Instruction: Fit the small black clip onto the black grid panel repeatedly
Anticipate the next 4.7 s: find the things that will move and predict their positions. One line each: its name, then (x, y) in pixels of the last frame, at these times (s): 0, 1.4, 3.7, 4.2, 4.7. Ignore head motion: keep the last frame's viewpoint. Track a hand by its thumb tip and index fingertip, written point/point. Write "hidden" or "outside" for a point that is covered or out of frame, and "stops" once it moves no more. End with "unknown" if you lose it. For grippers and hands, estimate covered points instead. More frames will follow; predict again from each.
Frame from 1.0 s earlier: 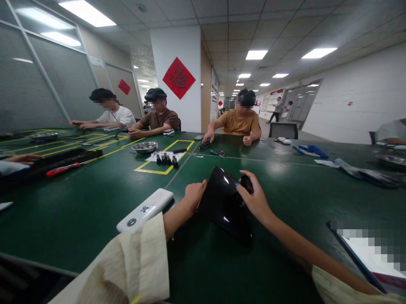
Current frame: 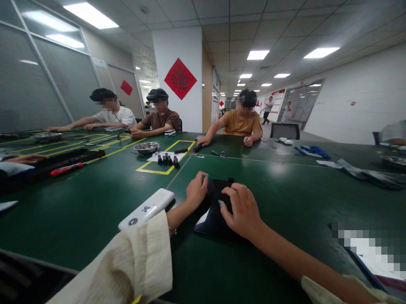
black grid panel with glossy face: (222, 209) (244, 203) hidden (351, 201) (350, 201)
small black clip: (231, 182) (244, 181) hidden hidden (342, 166)
left hand: (207, 177)/(207, 178) (208, 178)/(209, 179) (216, 197)/(216, 196) stops
right hand: (223, 203)/(221, 193) (212, 220)/(213, 210) unknown

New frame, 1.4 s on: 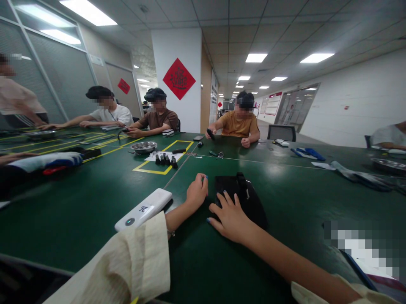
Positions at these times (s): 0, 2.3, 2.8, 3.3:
black grid panel with glossy face: (241, 203) hidden (344, 202) (343, 201)
small black clip: (242, 182) hidden hidden (336, 168)
left hand: (206, 178)/(207, 179) (214, 197)/(214, 197) stops

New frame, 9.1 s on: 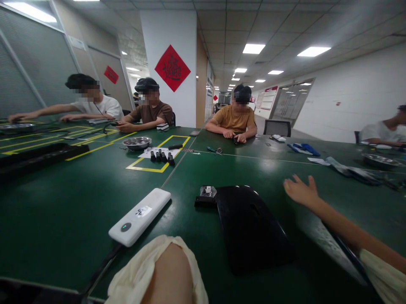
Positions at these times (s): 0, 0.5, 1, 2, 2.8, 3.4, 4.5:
small black clip: (206, 197) (206, 197) (206, 197) hidden (210, 191) (209, 188) (207, 188)
right hand: (287, 182)/(282, 184) (254, 193)/(245, 187) (261, 191)/(256, 187) (262, 194)/(253, 189) (252, 207)/(242, 200) (250, 216)/(242, 194) (262, 281)/(237, 215)

